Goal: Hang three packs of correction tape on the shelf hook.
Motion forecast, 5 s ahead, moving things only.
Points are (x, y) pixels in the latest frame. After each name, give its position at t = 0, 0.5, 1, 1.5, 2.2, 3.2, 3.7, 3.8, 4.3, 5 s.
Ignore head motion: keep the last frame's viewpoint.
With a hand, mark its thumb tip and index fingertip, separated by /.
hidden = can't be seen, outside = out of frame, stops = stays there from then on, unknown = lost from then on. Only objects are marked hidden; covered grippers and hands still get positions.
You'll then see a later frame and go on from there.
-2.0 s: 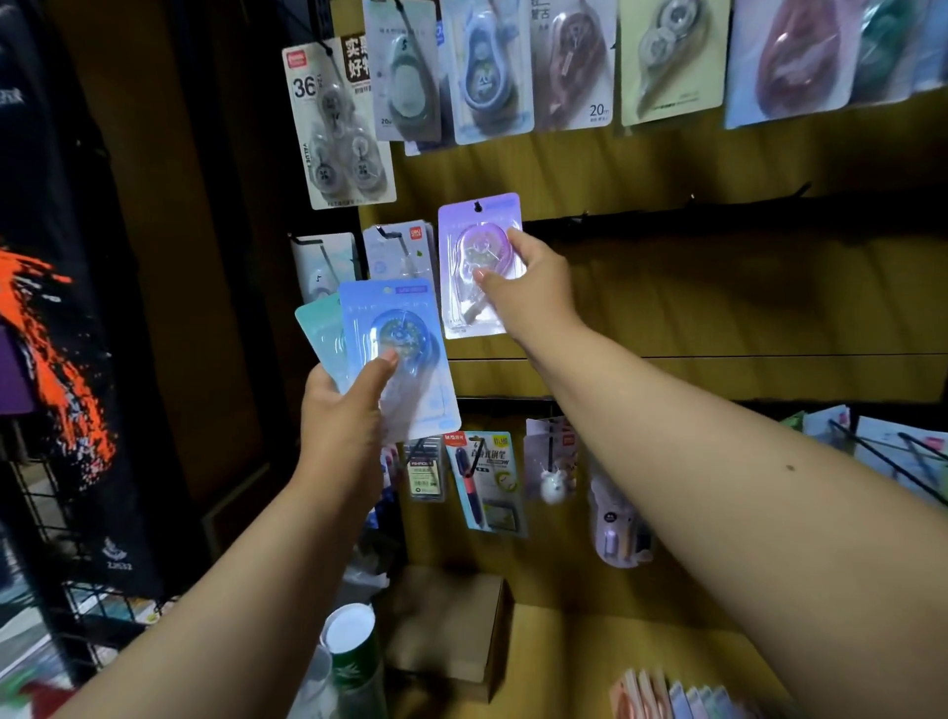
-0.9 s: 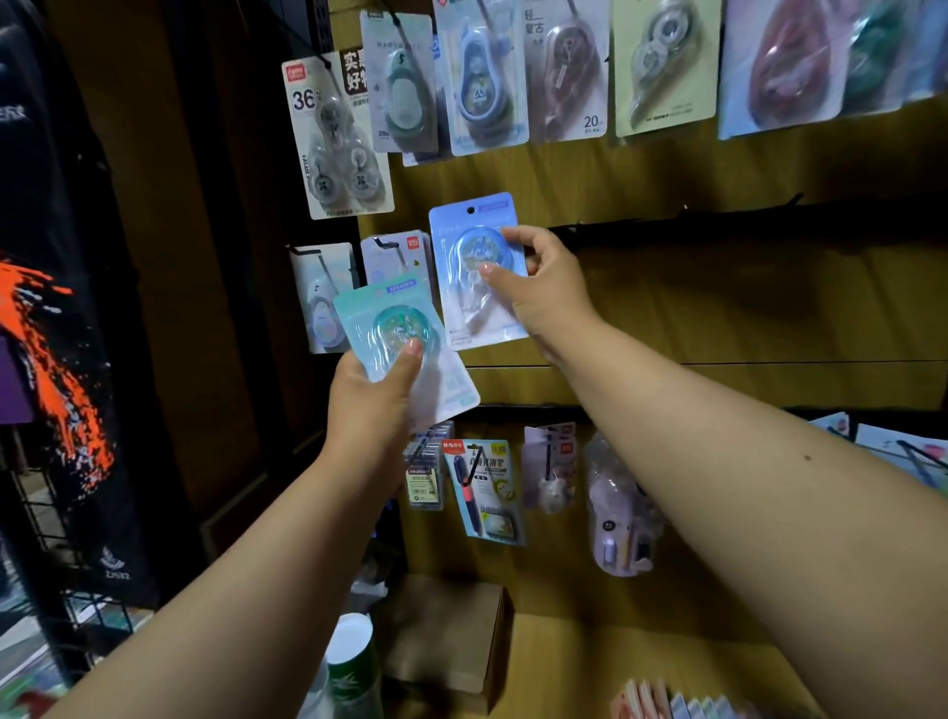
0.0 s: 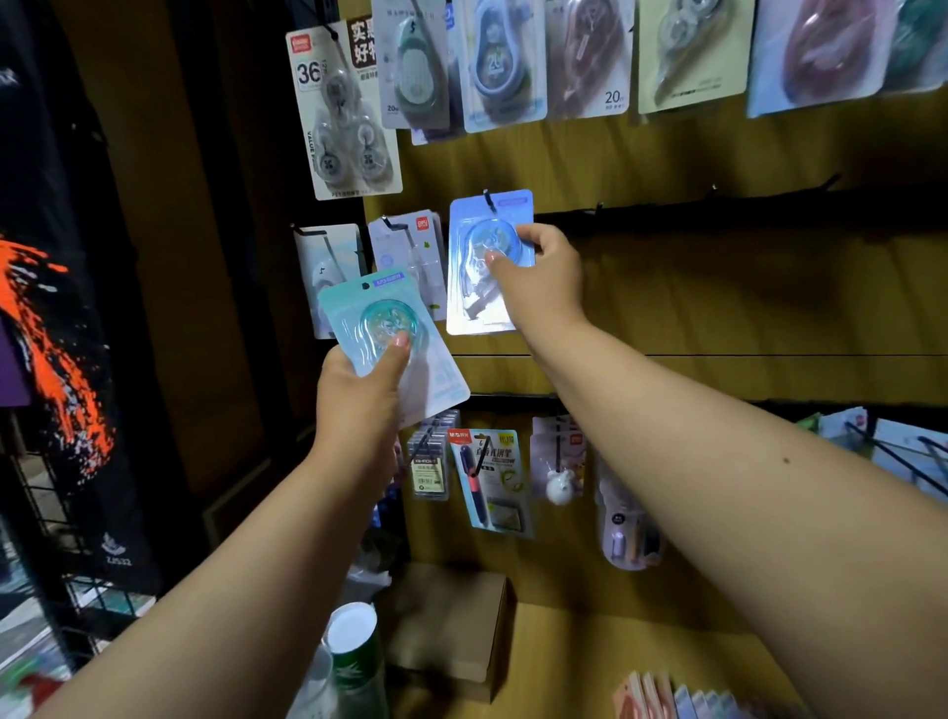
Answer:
blue round correction tape pack: (490, 262) (505, 249) hidden hidden hidden hidden hidden hidden hidden hidden
teal round correction tape pack: (394, 348) (450, 296) (485, 248) (489, 263) stops
orange correction tape pack: (624, 701) (624, 701) (624, 701) (624, 701) (624, 701) (624, 701) (624, 701) (624, 701) (624, 701) (596, 688)
left hand: (400, 329)/(389, 327) (454, 286)/(425, 264) (483, 241)/(477, 219) (482, 249)/(457, 224) (497, 292)/(457, 269) (574, 616)/(563, 636) (585, 676)/(575, 699) (582, 693)/(573, 718) outside outside
right hand: (493, 245)/(517, 225) (484, 262)/(514, 238) (508, 255)/(521, 223) (507, 249)/(508, 249) (528, 301)/(529, 281) (662, 612)/(672, 664) (675, 703)/outside (676, 716)/outside outside (652, 714)/outside

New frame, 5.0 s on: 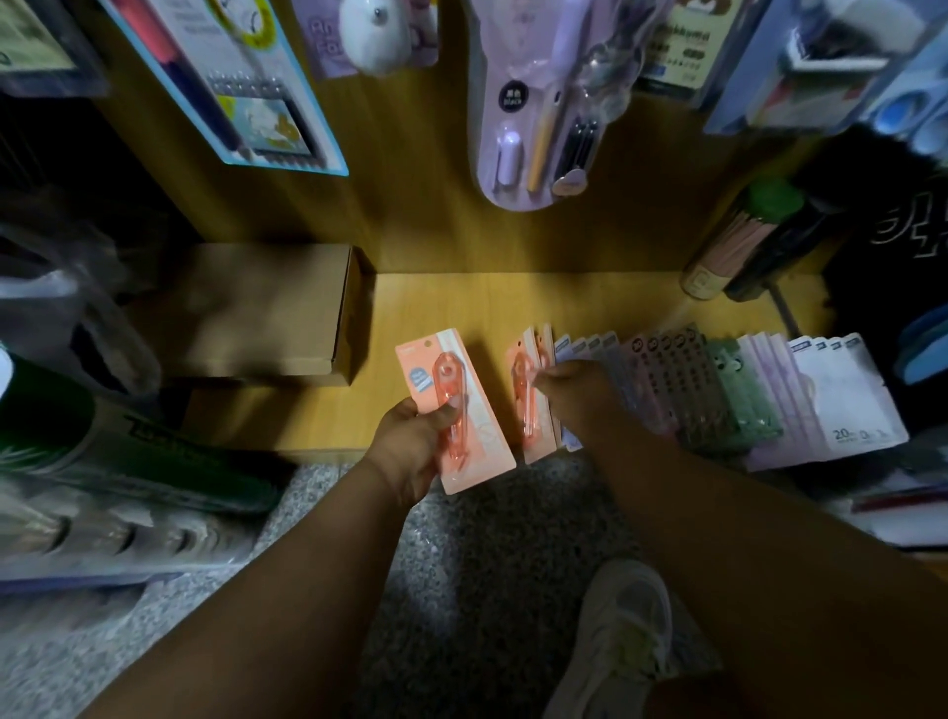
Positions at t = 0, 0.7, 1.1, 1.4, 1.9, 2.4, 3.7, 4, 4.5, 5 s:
orange correction tape pack: (455, 411) (445, 424) (419, 421) (409, 392) (408, 408) (390, 408) (327, 325) (259, 261) hidden hidden
orange correction tape pack: (530, 394) (528, 397) (481, 383) (458, 404) (453, 416) (436, 422) (400, 412) (342, 368) hidden hidden
orange correction tape pack: (547, 368) (547, 368) (547, 368) (547, 368) (543, 391) (524, 376) (531, 390) (586, 348) hidden hidden
left hand: (462, 405)/(461, 401) (449, 413)/(448, 410) (425, 410)/(419, 396) (457, 393)/(450, 382) (453, 411)/(444, 396) (440, 416)/(424, 401) (466, 467)/(457, 348) (434, 447)/(400, 274) unknown
right hand: (531, 373)/(540, 394) (547, 380)/(551, 386) (509, 372)/(511, 383) (489, 391)/(488, 398) (556, 364)/(556, 385) (547, 369)/(547, 381) (514, 386)/(537, 390) (571, 337)/(586, 327) unknown

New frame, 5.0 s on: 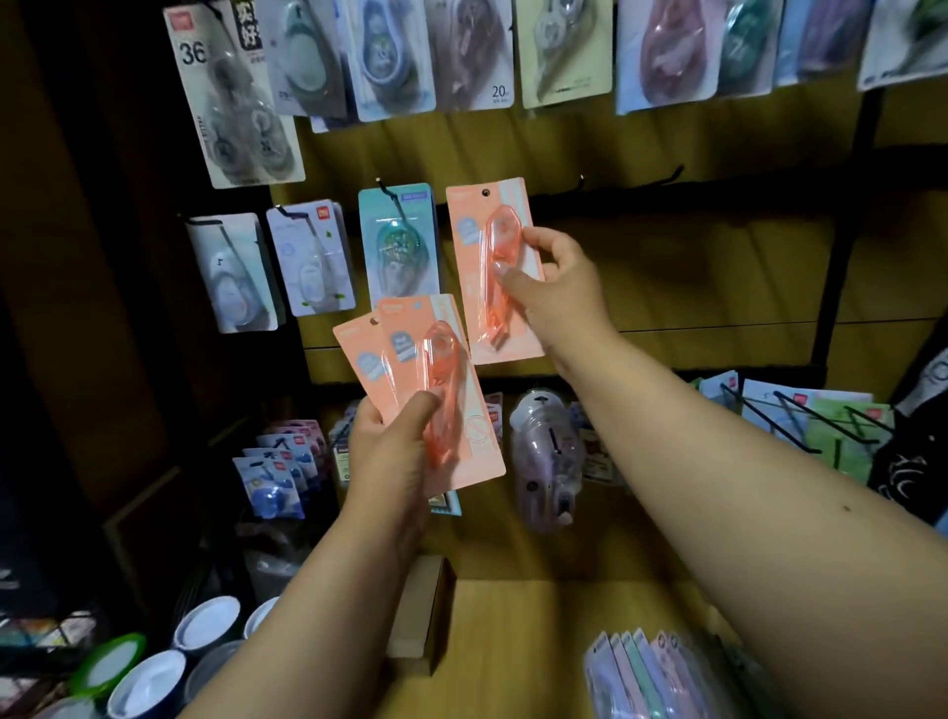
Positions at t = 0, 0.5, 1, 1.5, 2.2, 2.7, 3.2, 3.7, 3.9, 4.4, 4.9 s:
orange correction tape pack: (375, 379) (357, 379) (408, 338) (426, 362) (412, 370) (441, 354) (475, 308) (492, 272) stops
orange correction tape pack: (438, 393) (418, 392) (480, 333) (494, 275) (491, 274) (490, 260) (490, 260) hidden hidden hidden hidden
orange correction tape pack: (496, 271) (490, 272) (491, 225) hidden hidden hidden hidden hidden hidden hidden hidden
left hand: (435, 391)/(418, 377) (415, 386)/(398, 372) (448, 346)/(437, 338) (438, 345)/(430, 338) (417, 348)/(413, 346) (431, 322)/(450, 328) (433, 323)/(467, 343) (420, 345)/(449, 355) (415, 350)/(443, 360) (418, 362)/(444, 372) (447, 398)/(457, 415)
right hand: (495, 263)/(519, 231) (473, 265)/(503, 234) (474, 340)/(502, 272) (488, 274)/(513, 227) (472, 275)/(512, 223) (454, 356)/(484, 280) (468, 331)/(491, 261) (482, 279)/(512, 229) (484, 284)/(510, 236) (477, 289)/(508, 239) (512, 331)/(535, 309)

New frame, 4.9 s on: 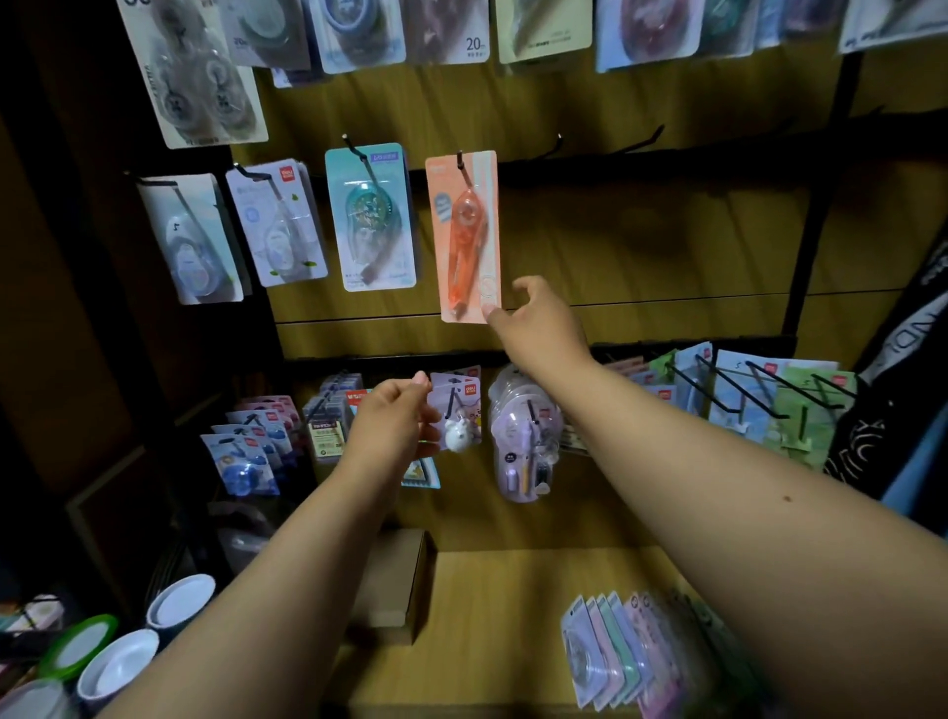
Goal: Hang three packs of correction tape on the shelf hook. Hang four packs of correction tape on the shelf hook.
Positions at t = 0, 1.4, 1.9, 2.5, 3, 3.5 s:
lavender Moon correction tape pack: (582, 652) (582, 652) (580, 640) (535, 634) (526, 654) (516, 654)
pink Moon correction tape pack: (604, 651) (604, 651) (604, 651) (604, 651) (595, 653) (552, 631)
left hand: (421, 369)/(433, 386) (525, 626)/(519, 642) (531, 651)/(527, 664) (542, 639)/(542, 639) (531, 656)/(532, 653) (519, 625)/(533, 635)
right hand: (488, 300)/(512, 277) (600, 604)/(614, 623) (590, 630)/(610, 637) (556, 618)/(570, 632) (600, 621)/(616, 627) (568, 616)/(590, 622)

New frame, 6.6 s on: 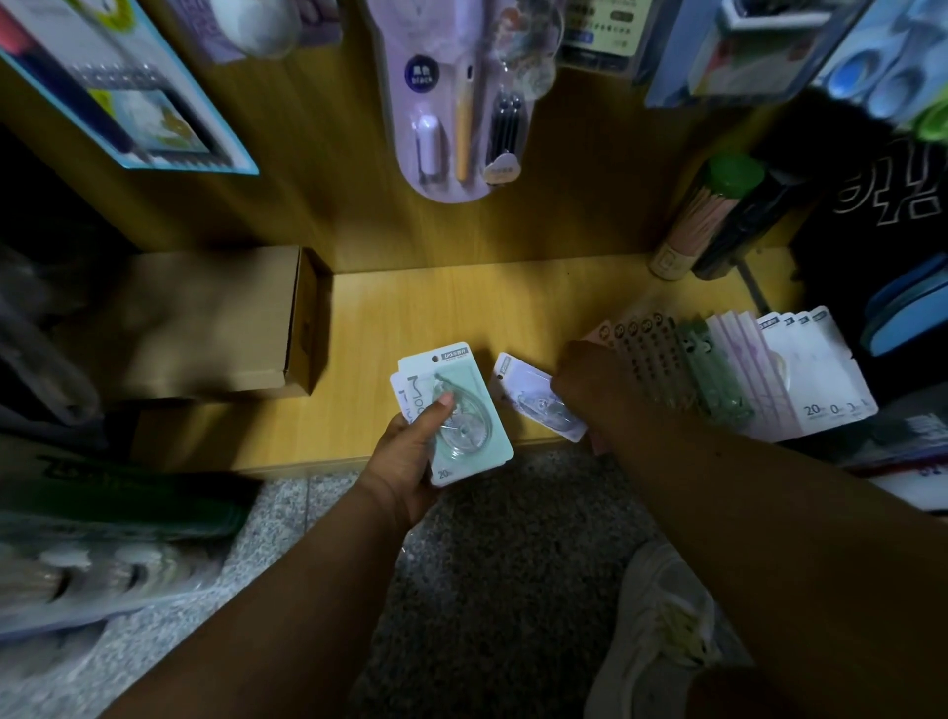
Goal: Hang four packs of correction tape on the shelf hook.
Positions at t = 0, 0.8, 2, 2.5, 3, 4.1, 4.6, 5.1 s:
lavender Moon correction tape pack: (409, 400) (384, 396) hidden hidden hidden hidden hidden hidden
pink Moon correction tape pack: (415, 375) (394, 363) hidden hidden hidden hidden hidden hidden
mint green Moon correction tape pack: (458, 414) (437, 427) (339, 297) hidden hidden hidden hidden hidden
lavender Moon correction tape pack: (541, 397) (478, 396) hidden hidden hidden hidden hidden hidden
left hand: (458, 403)/(467, 394) (446, 396)/(449, 376) unknown
right hand: (560, 368)/(569, 365) (524, 380)/(518, 370) unknown

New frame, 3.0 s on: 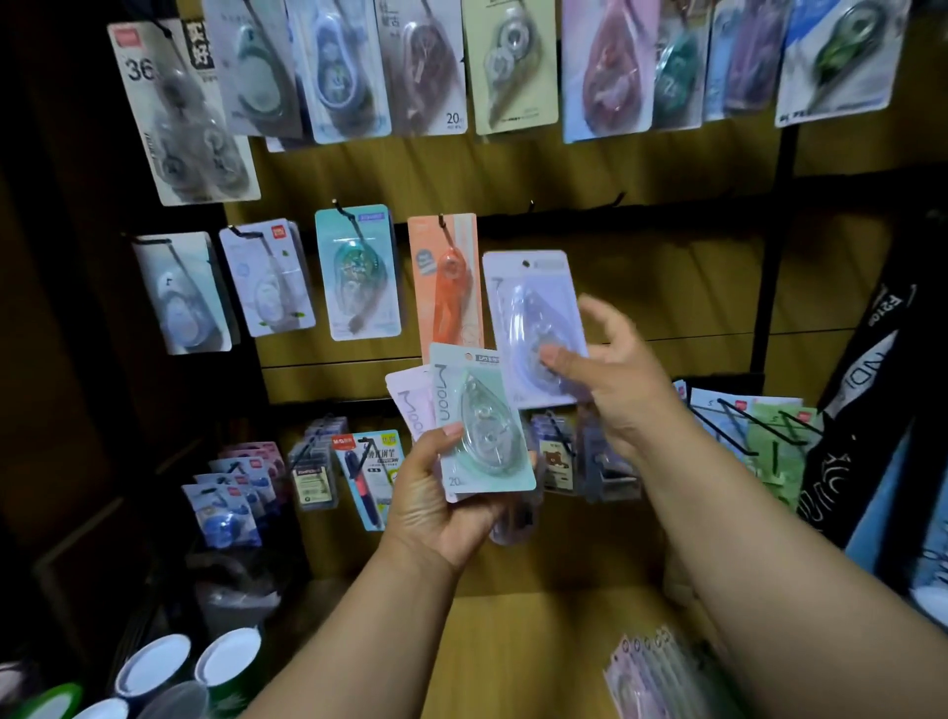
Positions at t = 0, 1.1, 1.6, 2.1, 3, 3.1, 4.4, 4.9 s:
pink Moon correction tape pack: (413, 403) (398, 385) (423, 394) (455, 385) (460, 387) (459, 386) (541, 257) (528, 266)
mint green Moon correction tape pack: (481, 420) (464, 400) (503, 414) (539, 282) (528, 267) (528, 266) hidden hidden
lavender Moon correction tape pack: (536, 328) (528, 261) (522, 266) hidden hidden hidden hidden hidden
left hand: (483, 442)/(491, 379) (456, 421)/(460, 366) (474, 404)/(481, 366) (474, 384)/(481, 359) (472, 386)/(480, 362) (470, 385)/(479, 364) (478, 373)/(487, 381) (448, 370)/(473, 387)
right hand: (535, 355)/(562, 307) (511, 273)/(545, 255) (484, 387)/(486, 384) (522, 261)/(565, 218) (514, 255)/(545, 212) (513, 259)/(549, 212) (542, 263)/(556, 231) (521, 265)/(543, 235)

